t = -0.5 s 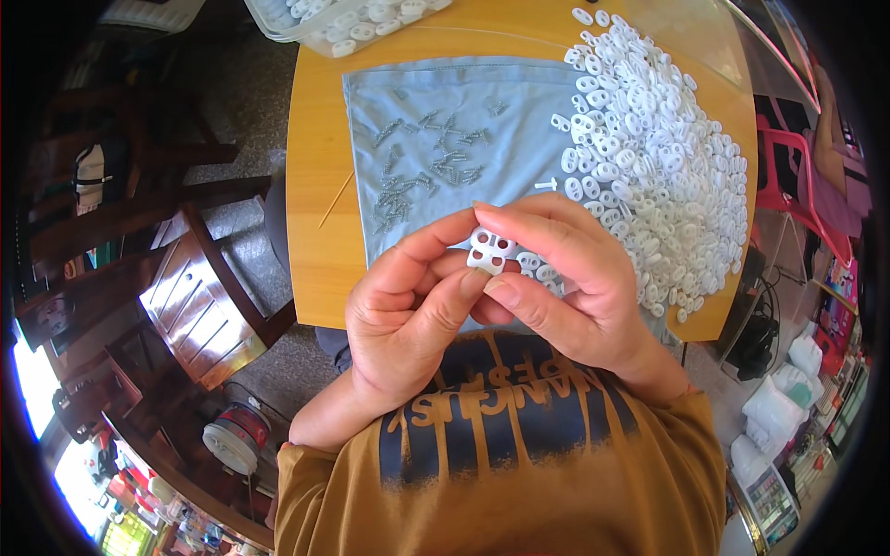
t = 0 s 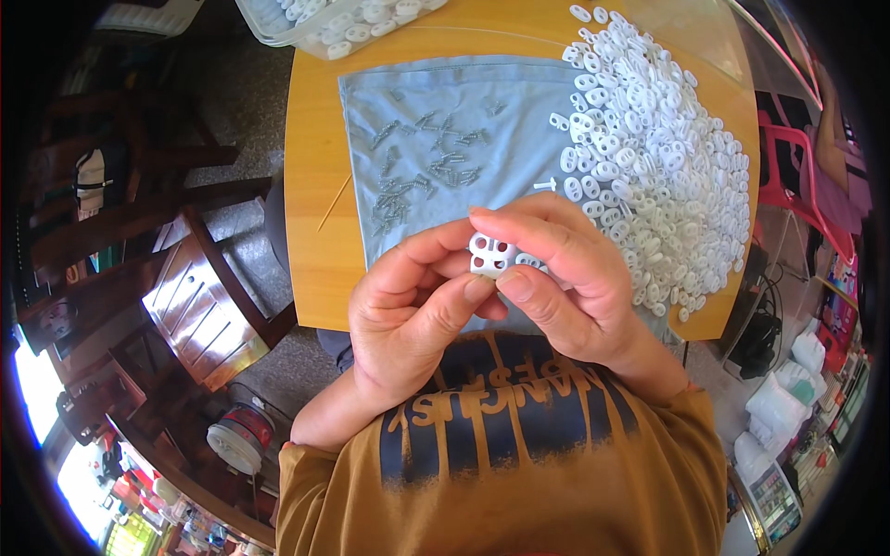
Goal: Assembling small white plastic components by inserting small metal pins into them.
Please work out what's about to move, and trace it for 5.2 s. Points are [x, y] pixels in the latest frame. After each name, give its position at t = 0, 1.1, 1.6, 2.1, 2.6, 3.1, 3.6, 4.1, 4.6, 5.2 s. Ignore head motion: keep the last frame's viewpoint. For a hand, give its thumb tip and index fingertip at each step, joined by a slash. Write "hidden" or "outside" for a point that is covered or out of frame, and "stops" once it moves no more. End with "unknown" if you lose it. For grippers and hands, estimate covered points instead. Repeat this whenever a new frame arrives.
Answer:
small white plastic insert: [559, 122] [559, 122] [559, 122] [561, 123] [492, 208] [425, 291] [423, 290] [411, 284] [472, 188] [463, 208]
small metal spring pin: [496, 108] [496, 108] [496, 108] [496, 108] [496, 108] [496, 108] [504, 107] [492, 140] [474, 191] [465, 212]
left hand: [472, 285]/[473, 219] [479, 300]/[470, 250] outside [534, 137]/[550, 119] [510, 168]/[523, 155] [415, 294]/[410, 286] [415, 290]/[409, 283] [408, 288]/[401, 281] [467, 202]/[474, 171] [444, 216]/[454, 202]
right hand: [506, 279]/[477, 219] [510, 289]/[490, 242] [481, 310]/[467, 276] [447, 377]/[453, 363] [457, 361]/[444, 350] [526, 171]/[528, 160] [518, 112]/[525, 107] [521, 130]/[531, 127] [496, 193]/[506, 199] [477, 223]/[467, 217]

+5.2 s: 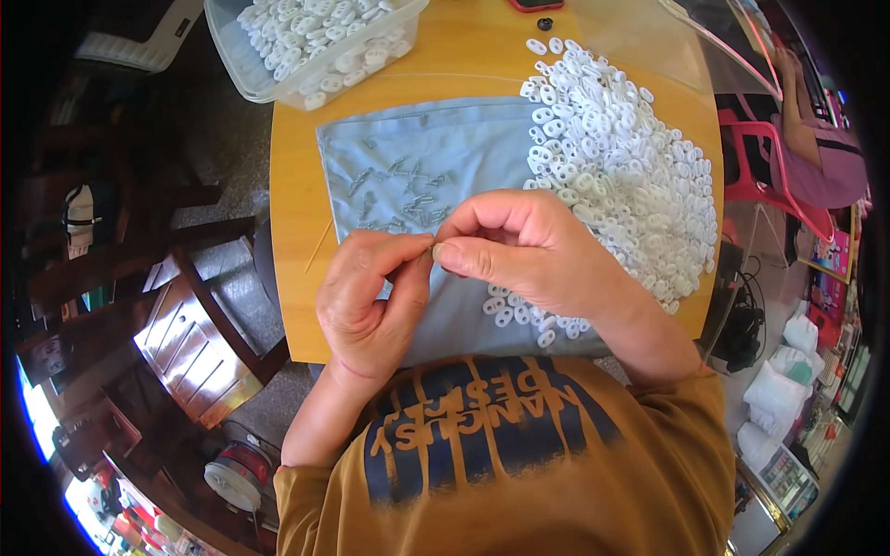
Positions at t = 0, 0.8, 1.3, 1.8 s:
small white plastic insert: [415, 252] [398, 284] stops
small metal spring pin: [436, 251] [427, 280] stops
left hand: [418, 254]/[425, 241] [410, 293]/[406, 251] [412, 293]/[406, 263] [411, 294]/[405, 265]
right hand: [446, 259]/[438, 254] [443, 275]/[439, 269] [446, 284]/[444, 276] [447, 284]/[443, 275]

